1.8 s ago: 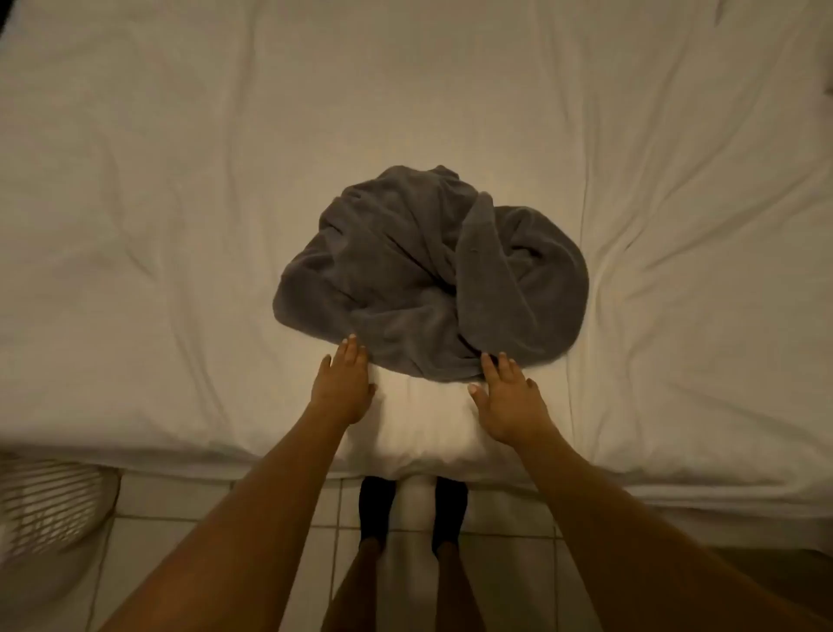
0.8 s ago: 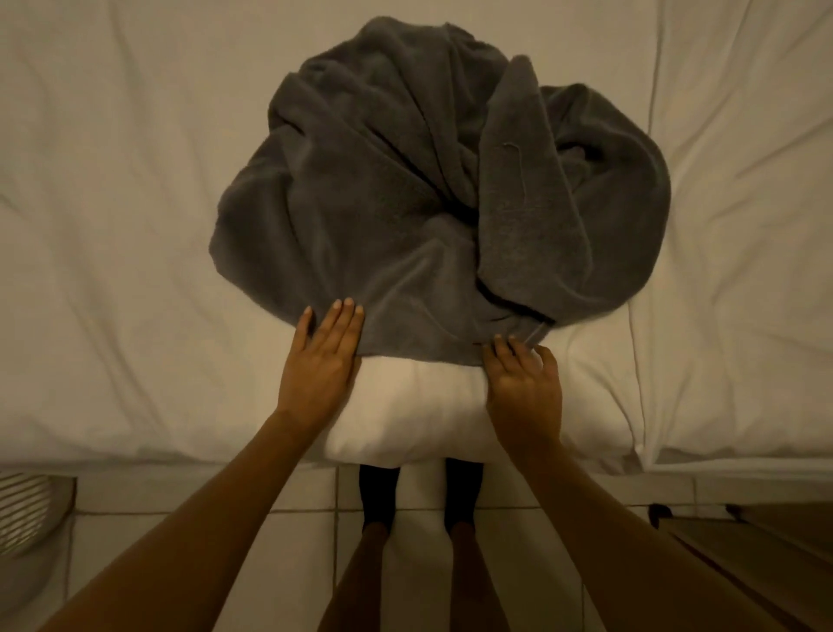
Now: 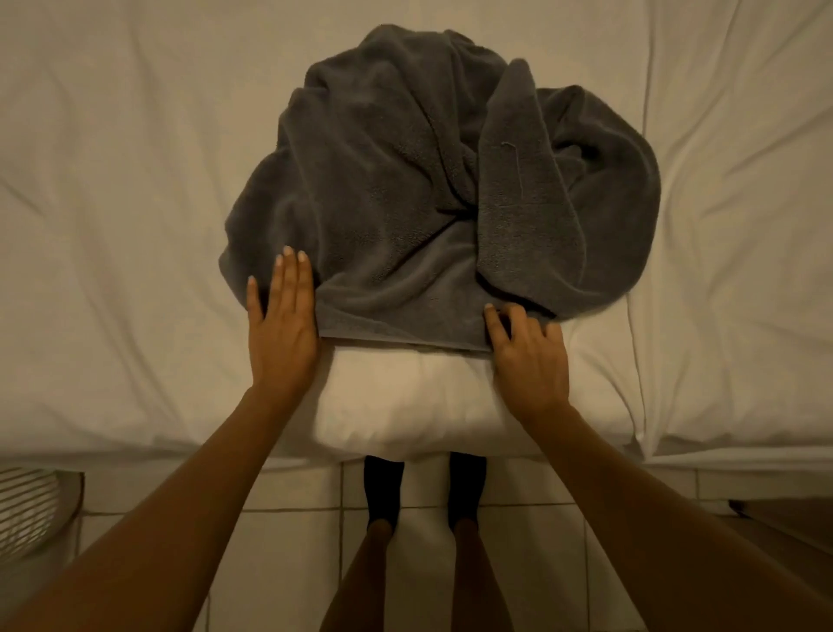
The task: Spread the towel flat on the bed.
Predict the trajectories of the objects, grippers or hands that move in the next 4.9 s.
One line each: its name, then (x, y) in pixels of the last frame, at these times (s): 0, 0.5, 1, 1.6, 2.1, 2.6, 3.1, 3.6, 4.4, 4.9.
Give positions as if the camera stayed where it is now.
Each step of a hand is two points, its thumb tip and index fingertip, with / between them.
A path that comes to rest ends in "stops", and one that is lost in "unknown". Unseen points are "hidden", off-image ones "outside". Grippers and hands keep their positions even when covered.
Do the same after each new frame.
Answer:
gray towel: (440, 198) (432, 186) (443, 145) (462, 174) (553, 121) hidden hidden (484, 309) hidden hidden
left hand: (323, 301)/(298, 259) (268, 301)/(238, 245) (208, 207)/(164, 107) (252, 201)/(238, 130) outside unknown
right hand: (505, 356)/(500, 311) (544, 285)/(537, 231) (690, 197)/(714, 141) (693, 253)/(687, 201) outside unknown

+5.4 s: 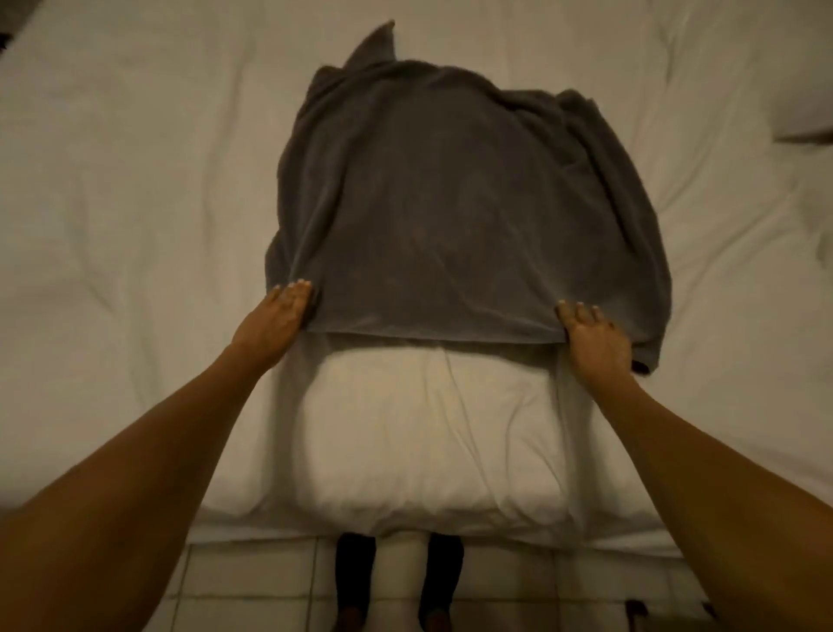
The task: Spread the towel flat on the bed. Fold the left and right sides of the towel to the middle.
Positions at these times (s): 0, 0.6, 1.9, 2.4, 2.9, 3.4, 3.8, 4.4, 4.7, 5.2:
gray towel: (469, 215) (455, 244) (446, 306) (446, 306) (446, 306) (464, 288) (486, 274) (510, 274) (521, 275) (535, 325)
left hand: (295, 308)/(304, 281) (311, 334)/(315, 300) (335, 512)/(321, 451) (445, 467)/(423, 423) (508, 381)/(497, 346) (594, 280)/(602, 251) (631, 271)/(661, 255) (676, 297)/(685, 297) (690, 260)/(692, 256) (693, 249)/(691, 243)
right hand: (574, 330)/(566, 297) (541, 359)/(540, 324) (533, 513)/(548, 459) (547, 459)/(562, 432) (616, 375)/(634, 357) (628, 334)/(629, 326) (653, 361)/(662, 360) (716, 385)/(722, 395) (709, 414)/(715, 423) (770, 430)/(764, 452)

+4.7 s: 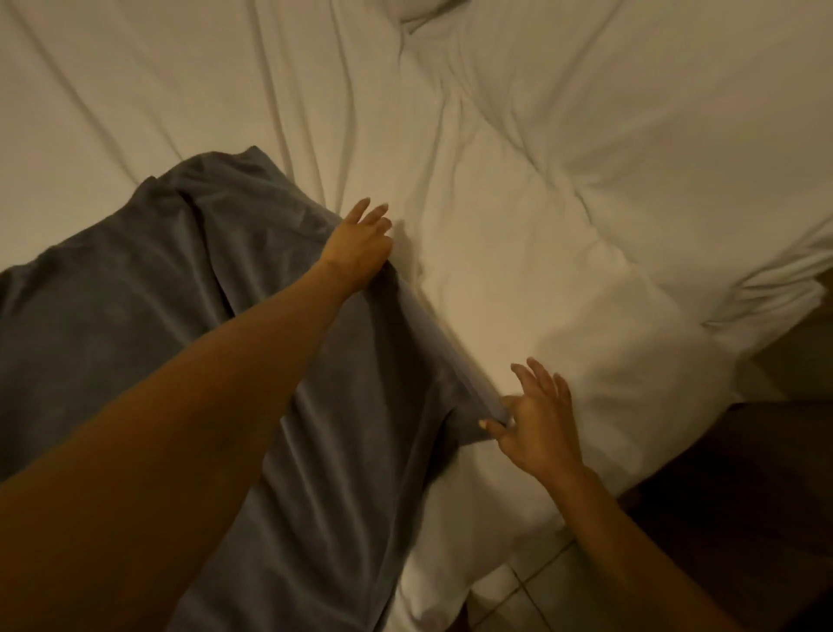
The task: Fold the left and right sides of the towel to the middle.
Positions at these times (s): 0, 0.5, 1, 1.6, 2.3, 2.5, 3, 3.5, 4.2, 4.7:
gray towel: (221, 378) (287, 409) (319, 385) (259, 400) (259, 400) (259, 400) (259, 400) (259, 400) (187, 450) (168, 470)
left hand: (375, 251)/(383, 239) (376, 231)/(378, 220) (441, 239)/(441, 194) (395, 279)/(375, 241) (195, 503)/(160, 474) (156, 549)/(121, 514) (25, 628)/(4, 575) outside outside outside
right hand: (481, 419)/(498, 415) (548, 392)/(561, 408) (544, 391)/(567, 354) (477, 371)/(497, 333) (328, 481)/(340, 445) (282, 514)/(294, 474) (128, 606)/(147, 549) outside outside outside/(28, 551)

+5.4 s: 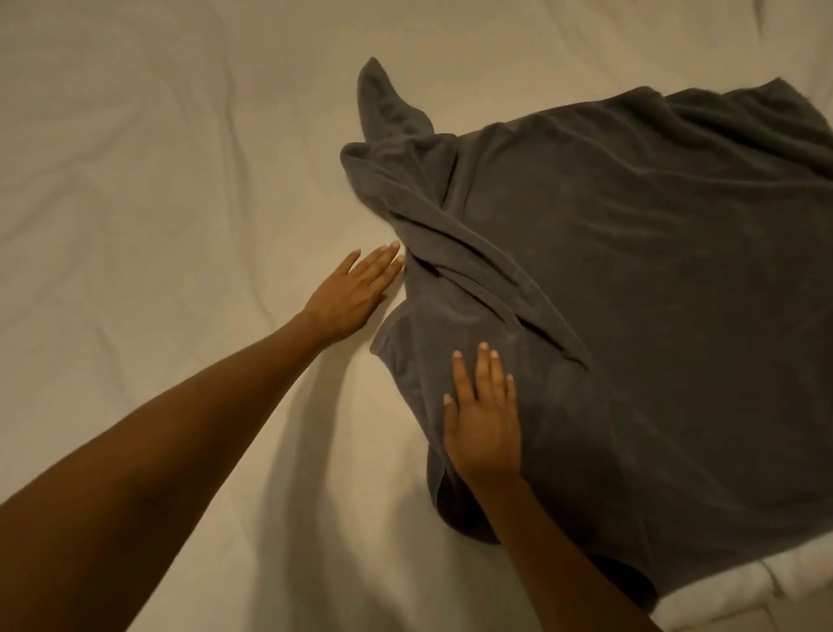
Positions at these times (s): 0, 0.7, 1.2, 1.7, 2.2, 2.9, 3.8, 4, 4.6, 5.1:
gray towel: (631, 326) (585, 329) (609, 319) (611, 350) (599, 419) (345, 526) (263, 477) (260, 470) (292, 456) (284, 462)
left hand: (386, 291)/(401, 253) (360, 319)/(371, 287) (392, 346)/(413, 316) (383, 374)/(396, 365) (253, 382)/(255, 354) (67, 489)/(74, 445) (48, 498)/(73, 469) (58, 487)/(81, 471) (107, 353)/(111, 349) (39, 267)/(46, 252)
right hand: (446, 396)/(461, 362) (395, 352)/(402, 317) (393, 404)/(398, 378) (370, 481)/(376, 444) (325, 599)/(310, 547) outside (47, 599)/(92, 525) (89, 563)/(125, 505) (71, 592)/(113, 535) (92, 590)/(142, 534)

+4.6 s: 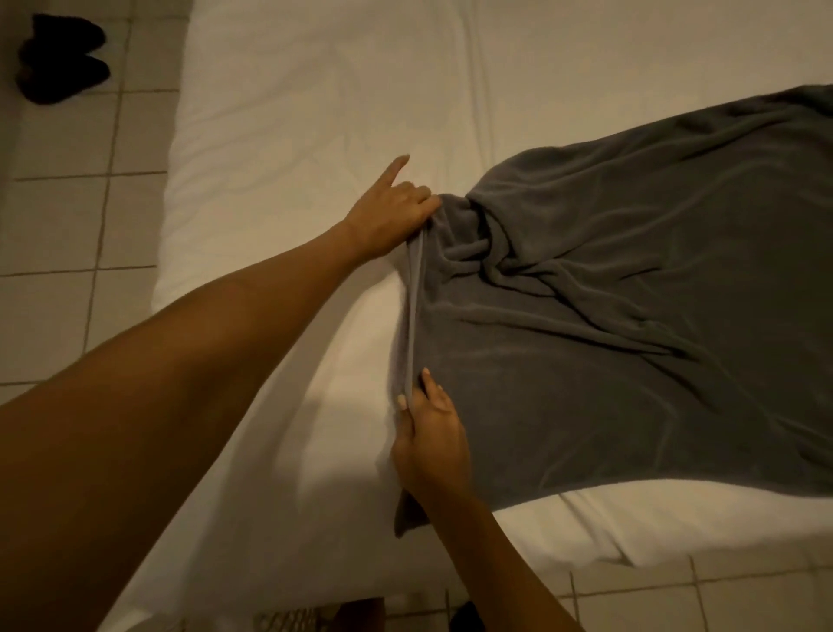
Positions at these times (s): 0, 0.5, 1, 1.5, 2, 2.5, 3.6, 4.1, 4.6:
gray towel: (644, 313) (644, 320) (606, 300) (592, 309) (592, 308) (707, 303) outside outside (810, 312)
left hand: (404, 213)/(412, 209) (392, 115)/(395, 103) (282, 166)/(279, 166) (297, 207)/(302, 189) (300, 204)/(320, 170) (359, 77)/(360, 36) outside outside outside
right hand: (399, 401)/(411, 368) (444, 396)/(448, 368) (406, 398)/(413, 372) (389, 457)/(391, 438) (415, 449)/(430, 423) (503, 448)/(527, 385) outside outside outside

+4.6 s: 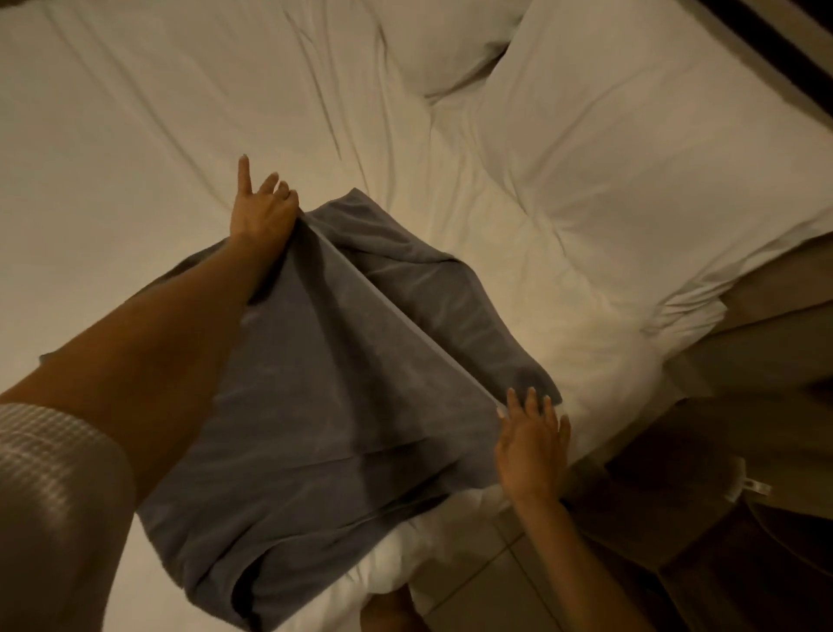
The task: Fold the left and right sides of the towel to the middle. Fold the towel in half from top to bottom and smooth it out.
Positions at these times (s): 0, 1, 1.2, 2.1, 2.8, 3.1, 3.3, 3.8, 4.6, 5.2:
gray towel: (332, 397) (339, 366) (339, 366) (339, 366) (335, 357) (336, 345) (330, 356) (330, 356) (330, 356) (328, 344)
left hand: (293, 227)/(290, 196) (432, 266)/(422, 240) (434, 267)/(423, 243) (277, 267)/(270, 247) (208, 271)/(211, 273) (207, 233)/(191, 221) (262, 258)/(238, 238) (293, 320)/(271, 301) (398, 516)/(360, 481) (345, 525)/(331, 492)
right hand: (504, 413)/(513, 383) (486, 355)/(497, 332) (483, 361)/(497, 335) (373, 257)/(364, 229) (359, 206)/(359, 199) (361, 187)/(357, 164) (344, 229)/(341, 204) (361, 300)/(356, 272) (468, 461)/(454, 417) (522, 418)/(494, 390)

